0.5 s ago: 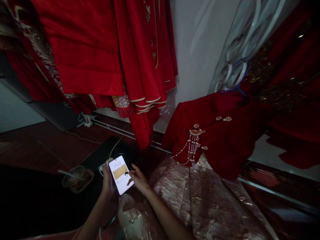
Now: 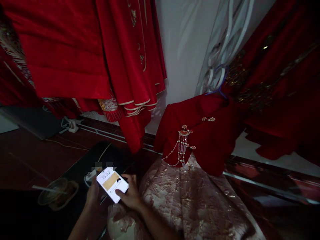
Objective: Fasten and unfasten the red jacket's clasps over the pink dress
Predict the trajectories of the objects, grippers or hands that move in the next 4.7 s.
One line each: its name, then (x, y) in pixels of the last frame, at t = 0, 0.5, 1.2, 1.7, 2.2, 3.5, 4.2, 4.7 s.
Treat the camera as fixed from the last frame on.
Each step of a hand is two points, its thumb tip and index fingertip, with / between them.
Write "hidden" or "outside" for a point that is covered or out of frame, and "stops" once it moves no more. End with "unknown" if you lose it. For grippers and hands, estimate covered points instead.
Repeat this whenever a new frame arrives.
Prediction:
left hand: (101, 177)/(106, 177) (103, 174)/(108, 175) (109, 174)/(114, 175) (106, 180)/(108, 177) (102, 176)/(107, 173) (104, 174)/(106, 175) (109, 175)/(107, 174) (110, 172)/(110, 169)
right hand: (118, 194)/(123, 174) (116, 208)/(118, 187) (120, 205)/(121, 185) (120, 192)/(118, 187) (121, 200)/(123, 179) (123, 194)/(124, 180) (124, 191)/(124, 180) (129, 182)/(126, 178)

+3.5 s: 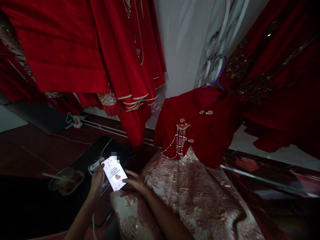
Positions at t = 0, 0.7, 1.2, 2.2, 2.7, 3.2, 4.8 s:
smartphone: (114, 173) (115, 174) (118, 171) (121, 167) (122, 168) (119, 170) (119, 170)
right hand: (123, 182)/(124, 170) (124, 179)/(124, 171) (129, 172)/(126, 169) stops

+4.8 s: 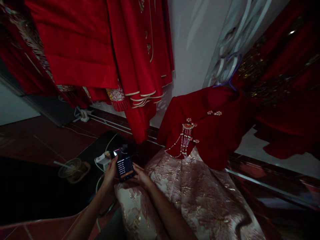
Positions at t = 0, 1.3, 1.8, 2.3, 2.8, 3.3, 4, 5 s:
left hand: (119, 157)/(121, 158) (127, 176)/(126, 157) (126, 177)/(125, 158) (126, 176)/(125, 157) (124, 164)/(124, 155) (118, 150)/(133, 151) (116, 152)/(131, 152) (117, 153)/(130, 152)
right hand: (134, 165)/(131, 162) (137, 164)/(134, 161) (137, 164)/(134, 161) (137, 164)/(134, 161) (136, 164)/(133, 162) (136, 164)/(133, 160) (135, 164)/(133, 162) (130, 171)/(133, 163)

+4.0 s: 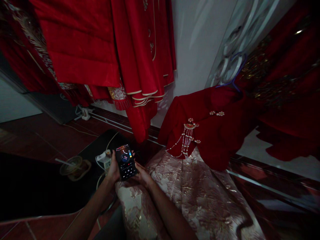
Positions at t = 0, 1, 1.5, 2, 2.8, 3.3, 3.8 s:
left hand: (117, 151)/(132, 151) (118, 152)/(131, 151) (119, 152)/(132, 151) (124, 151)/(127, 151) (120, 151)/(127, 151) (124, 152)/(130, 152) (122, 153)/(129, 154)
right hand: (136, 163)/(133, 161) (130, 170)/(134, 162) (131, 169)/(134, 163) (131, 169)/(132, 164) (133, 166)/(132, 165) (132, 167)/(133, 167) (128, 177)/(131, 167)

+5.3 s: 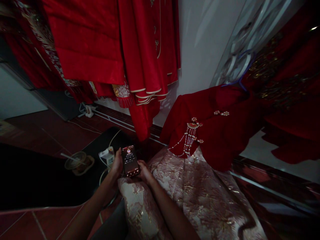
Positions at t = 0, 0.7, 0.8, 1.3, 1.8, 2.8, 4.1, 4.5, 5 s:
left hand: (122, 149)/(128, 150) (123, 147)/(129, 148) (123, 147)/(128, 148) (121, 148)/(125, 148) (130, 158)/(126, 149) (128, 152)/(124, 151) (124, 152)/(128, 152) (123, 151)/(127, 152) (133, 155)/(128, 154)
right hand: (138, 162)/(138, 161) (131, 172)/(137, 160) (133, 168)/(137, 160) (131, 172)/(136, 159) (136, 164)/(135, 164) (134, 165)/(134, 164) (138, 164)/(137, 162) stops

